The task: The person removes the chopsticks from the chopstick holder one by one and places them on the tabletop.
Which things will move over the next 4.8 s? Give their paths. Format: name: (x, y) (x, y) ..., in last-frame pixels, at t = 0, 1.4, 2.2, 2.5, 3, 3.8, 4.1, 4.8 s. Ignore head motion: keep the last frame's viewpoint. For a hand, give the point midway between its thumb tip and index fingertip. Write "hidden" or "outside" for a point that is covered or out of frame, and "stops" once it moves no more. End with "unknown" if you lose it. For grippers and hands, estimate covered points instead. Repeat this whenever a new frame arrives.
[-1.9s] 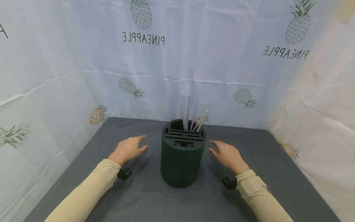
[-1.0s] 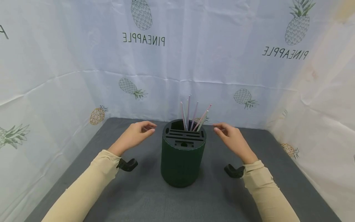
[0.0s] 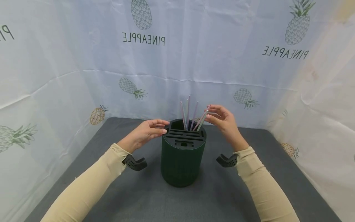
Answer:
pink chopstick: (201, 120) (223, 86) (216, 146) (211, 154) (205, 161) stops
right hand: (208, 113) (235, 68) (217, 125) (210, 136) (205, 143) (204, 147) (207, 137) (204, 117)

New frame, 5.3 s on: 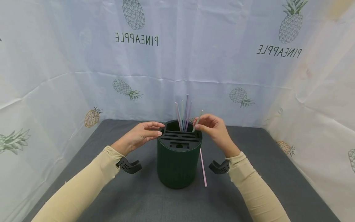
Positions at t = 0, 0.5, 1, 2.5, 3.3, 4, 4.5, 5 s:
pale green chopstick: (197, 122) (229, 92) (222, 132) (210, 162) stops
purple chopstick: (189, 117) (189, 117) (189, 117) (189, 117) (189, 117) (188, 117) (195, 108) (228, 99)
right hand: (197, 125) (239, 79) (226, 113) (207, 148) (208, 117) (189, 114) (199, 99) (242, 77)

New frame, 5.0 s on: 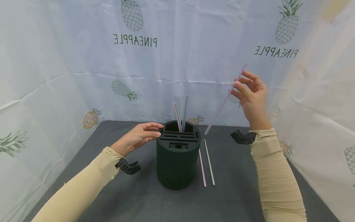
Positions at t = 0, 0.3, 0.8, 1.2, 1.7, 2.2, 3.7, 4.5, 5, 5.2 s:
purple chopstick: (226, 99) (228, 124) (222, 153) (220, 161) (219, 165) stops
purple chopstick: (185, 113) (185, 113) (185, 113) (185, 113) (185, 113) (185, 113) (186, 113) (202, 98) (236, 106) (234, 126)
right hand: (239, 77) (235, 101) (222, 133) (217, 143) (214, 148) (213, 149) (187, 111) (210, 84) (247, 87) (244, 106)

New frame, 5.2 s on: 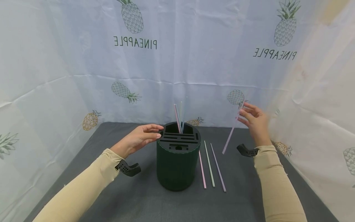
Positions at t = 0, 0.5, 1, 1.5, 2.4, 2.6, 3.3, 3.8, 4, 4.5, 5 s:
purple chopstick: (234, 127) (231, 156) (226, 166) stops
light blue chopstick: (184, 118) (184, 118) (184, 118) (184, 118) (184, 118) (184, 118) (184, 118) (184, 118) (185, 117) (212, 93) (233, 114)
right hand: (243, 107) (231, 137) (221, 150) (219, 152) (221, 133) (220, 116) (187, 106) (185, 115) (186, 112) (220, 80) (246, 94)

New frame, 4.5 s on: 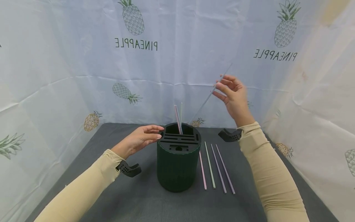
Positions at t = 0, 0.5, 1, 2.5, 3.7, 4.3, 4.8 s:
light blue chopstick: (211, 94) (234, 114) (234, 148) (230, 167) stops
right hand: (220, 80) (246, 95) (236, 133) (226, 152) (190, 105) (181, 114) (185, 110)

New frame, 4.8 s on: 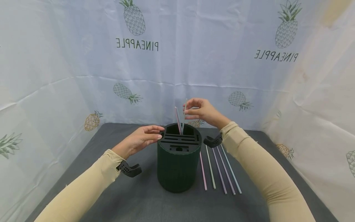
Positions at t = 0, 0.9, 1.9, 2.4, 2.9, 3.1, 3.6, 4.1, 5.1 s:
pale green chopstick: (185, 115) (238, 104) (237, 162) (237, 168) (236, 171) stops
right hand: (186, 110) (247, 81) (234, 141) (231, 150) (230, 153) (230, 153) (232, 136) (218, 104) (178, 120)

